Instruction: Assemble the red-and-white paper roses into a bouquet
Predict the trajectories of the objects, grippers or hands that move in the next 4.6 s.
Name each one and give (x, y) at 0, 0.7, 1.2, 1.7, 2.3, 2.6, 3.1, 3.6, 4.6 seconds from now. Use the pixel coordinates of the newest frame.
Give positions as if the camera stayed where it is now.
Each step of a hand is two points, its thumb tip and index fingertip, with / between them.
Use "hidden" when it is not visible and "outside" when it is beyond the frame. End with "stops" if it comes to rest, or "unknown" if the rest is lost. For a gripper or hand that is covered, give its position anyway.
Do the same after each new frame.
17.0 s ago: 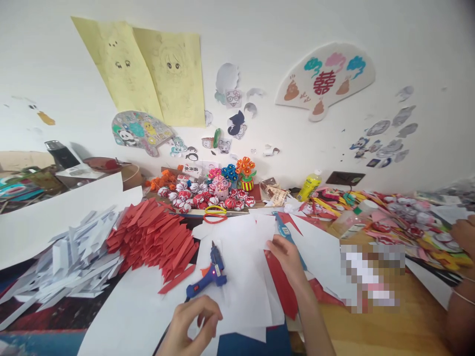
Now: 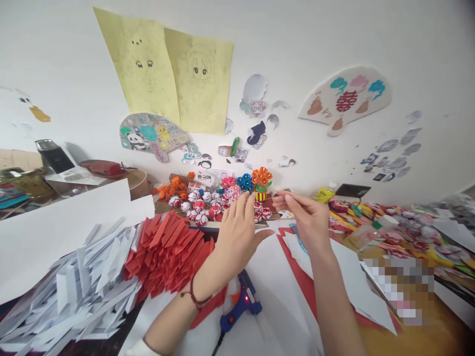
red-and-white paper rose on a wire stem: (236, 204) (254, 211) (254, 211) (248, 203) (243, 200) (243, 200) (241, 200) (241, 200) (222, 209)
left hand: (269, 225)/(258, 194) (260, 216)/(261, 201) (259, 213)/(264, 202) (256, 210)/(261, 202) (253, 205)/(254, 205) (253, 205)/(254, 206) (251, 204)/(251, 204) (254, 206)/(256, 201) (254, 209)/(256, 214)
right hand: (286, 197)/(280, 192) (296, 204)/(288, 201) (298, 203)/(289, 204) (293, 205)/(285, 204) (285, 208)/(281, 209) (284, 209)/(281, 212) (286, 210)/(284, 212) (285, 208)/(287, 209) (281, 216)/(281, 218)

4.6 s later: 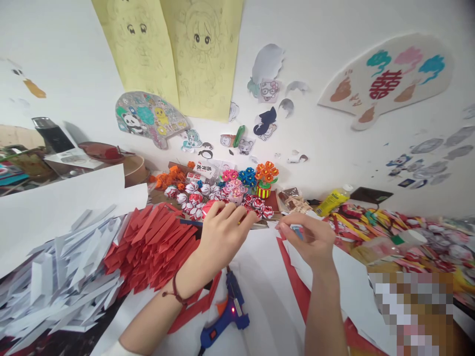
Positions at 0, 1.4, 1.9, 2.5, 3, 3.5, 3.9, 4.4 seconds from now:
red-and-white paper rose on a wire stem: (211, 211) hidden hidden hidden hidden hidden (223, 208) (228, 215)
left hand: (249, 214)/(251, 219) (257, 232)/(260, 240) (251, 225)/(256, 231) (261, 223)/(256, 227) (255, 214)/(250, 219) (251, 211)/(248, 218) (251, 212)/(252, 218) (253, 216)/(255, 220)
right hand: (282, 226)/(282, 229) (300, 207)/(294, 207) (309, 203)/(305, 203) (321, 211)/(315, 212) (319, 212)/(314, 209) (315, 210)/(311, 206) (305, 206)/(304, 200) (302, 205)/(304, 198)

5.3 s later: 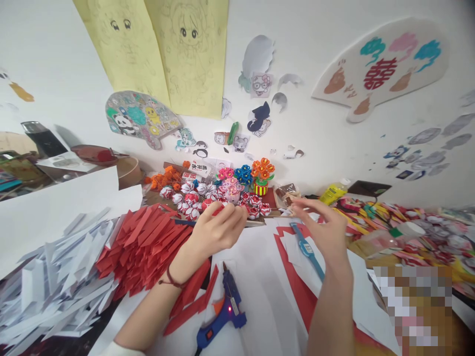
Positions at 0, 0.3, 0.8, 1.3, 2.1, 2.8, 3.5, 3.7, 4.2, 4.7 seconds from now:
red-and-white paper rose on a wire stem: (217, 211) (217, 203) (252, 161) (330, 141) (305, 148) (376, 155) (333, 234) (327, 251) (298, 259) (267, 226)
left hand: (241, 214)/(247, 214) (238, 210)/(242, 211) (231, 210)/(241, 211) (229, 206)/(241, 207) (234, 208)/(242, 209) (235, 209)/(243, 209) (325, 275)/(324, 279) (341, 305)/(337, 306) (317, 305)/(312, 301) (274, 251)/(271, 258)
right hand: (296, 208)/(296, 202) (269, 217)/(264, 220) (269, 205)/(262, 206) (303, 197)/(295, 203) (304, 195)/(298, 197) (317, 196)/(308, 199) (313, 301)/(301, 307) (318, 332)/(302, 337) (293, 354)/(277, 353) (268, 295)/(262, 287)

